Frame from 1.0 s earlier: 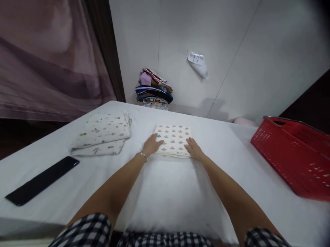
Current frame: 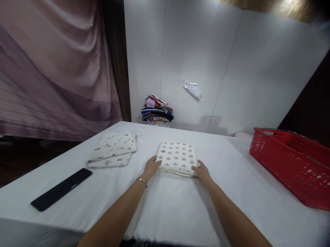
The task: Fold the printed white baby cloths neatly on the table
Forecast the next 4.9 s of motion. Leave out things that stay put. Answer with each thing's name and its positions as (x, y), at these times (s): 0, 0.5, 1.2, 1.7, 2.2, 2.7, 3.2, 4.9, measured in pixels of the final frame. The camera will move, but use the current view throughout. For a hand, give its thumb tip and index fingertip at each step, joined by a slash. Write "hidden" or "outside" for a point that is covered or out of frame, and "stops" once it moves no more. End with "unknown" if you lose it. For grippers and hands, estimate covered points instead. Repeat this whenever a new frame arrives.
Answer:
left hand: (160, 160)/(159, 156) (162, 173)/(165, 162) (161, 169)/(162, 163) (167, 172)/(168, 164) (170, 171)/(172, 164) (188, 172)/(190, 166) (190, 171)/(191, 166) (185, 156)/(187, 153)

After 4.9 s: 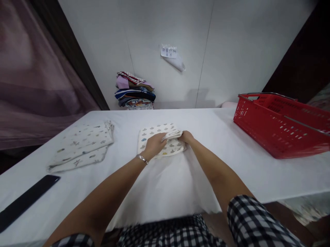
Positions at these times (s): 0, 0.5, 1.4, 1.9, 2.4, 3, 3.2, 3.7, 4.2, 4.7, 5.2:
folded white bear-print baby cloth: (161, 139) (160, 139) (161, 140) (160, 140) (160, 140) (159, 141) (161, 140) (162, 141) (156, 152) (150, 149) (150, 149)
left hand: (165, 140)/(167, 136) (166, 143)/(169, 139) (170, 150)/(173, 147) (161, 155)/(163, 146) (153, 156)/(157, 150) (146, 156)/(148, 152) (140, 146)/(139, 145) (145, 143)/(142, 143) (136, 142)/(135, 137) (163, 161)/(162, 159) (162, 163)/(163, 166)
right hand: (178, 137)/(180, 137) (179, 132)/(179, 133) (186, 135)/(185, 138) (179, 146)/(177, 139) (182, 151)/(173, 147) (176, 148)/(174, 145) (178, 137)/(180, 133) unknown

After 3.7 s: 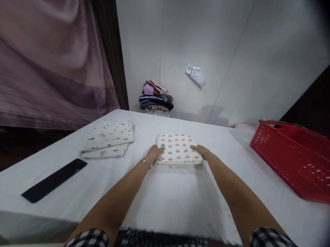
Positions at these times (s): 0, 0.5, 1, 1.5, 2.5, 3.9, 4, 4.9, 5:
folded white bear-print baby cloth: (178, 150) (170, 159) (168, 155) (168, 155) (173, 160) (180, 159) stops
left hand: (163, 148)/(159, 147) (155, 145)/(154, 140) (181, 170)/(179, 168) (180, 171)/(179, 175) (155, 160)/(149, 157) (171, 160)/(173, 154) (171, 161)/(174, 154) (160, 162)/(162, 159) (155, 165)/(157, 162)

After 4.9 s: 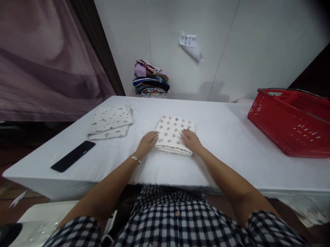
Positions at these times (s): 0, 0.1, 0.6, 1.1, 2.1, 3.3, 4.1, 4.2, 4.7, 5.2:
left hand: (157, 138)/(159, 135) (153, 140)/(155, 138) (158, 144)/(160, 143) (160, 147)/(162, 144) (168, 138)/(166, 131) (168, 139)/(164, 131) (167, 139)/(165, 132) (167, 139)/(165, 132) (157, 134)/(150, 130) (155, 133)/(151, 130)
right hand: (181, 138)/(179, 134) (182, 141)/(179, 138) (180, 148)/(177, 148) (180, 150)/(177, 148) (180, 154)/(174, 151) (155, 126)/(157, 120) (183, 135)/(187, 129) (183, 138)/(188, 131) (192, 151)/(194, 145) (191, 145)/(189, 146)

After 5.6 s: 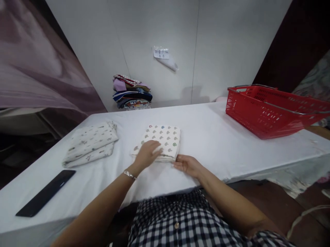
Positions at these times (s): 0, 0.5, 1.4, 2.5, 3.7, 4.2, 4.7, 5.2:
folded white bear-print baby cloth: (159, 143) (159, 142) (161, 144) (159, 143) (176, 143) (174, 143) (174, 142) (176, 141)
left hand: (160, 150)/(160, 144) (169, 157)/(171, 155) (142, 146)/(145, 146) (143, 150)/(141, 151) (157, 144)/(153, 145) (160, 147)/(158, 149) (151, 137)/(153, 137) (150, 136)/(153, 131)
right hand: (177, 158)/(175, 156) (175, 159)/(173, 156) (172, 157)/(174, 156) (174, 149)/(173, 153) (188, 135)/(192, 129) (168, 143)/(166, 137) (160, 149)/(159, 149) (157, 143)/(159, 143)

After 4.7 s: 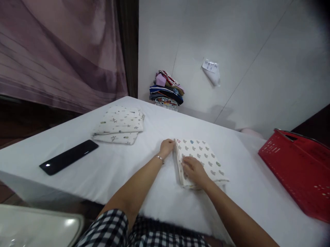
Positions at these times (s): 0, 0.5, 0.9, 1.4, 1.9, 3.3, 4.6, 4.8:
left hand: (174, 143)/(175, 143) (173, 141)/(177, 137) (172, 140)/(176, 139) (172, 140)/(176, 139) (172, 140)/(176, 139) (177, 142)/(178, 143) (184, 159)/(175, 151) (185, 159)/(177, 151)
right hand: (183, 163)/(181, 161) (180, 154)/(181, 154) (179, 155)/(179, 155) (181, 160)/(179, 157) (179, 164)/(178, 159) (180, 170)/(177, 161) (216, 163)/(215, 166) (213, 162)/(214, 165)

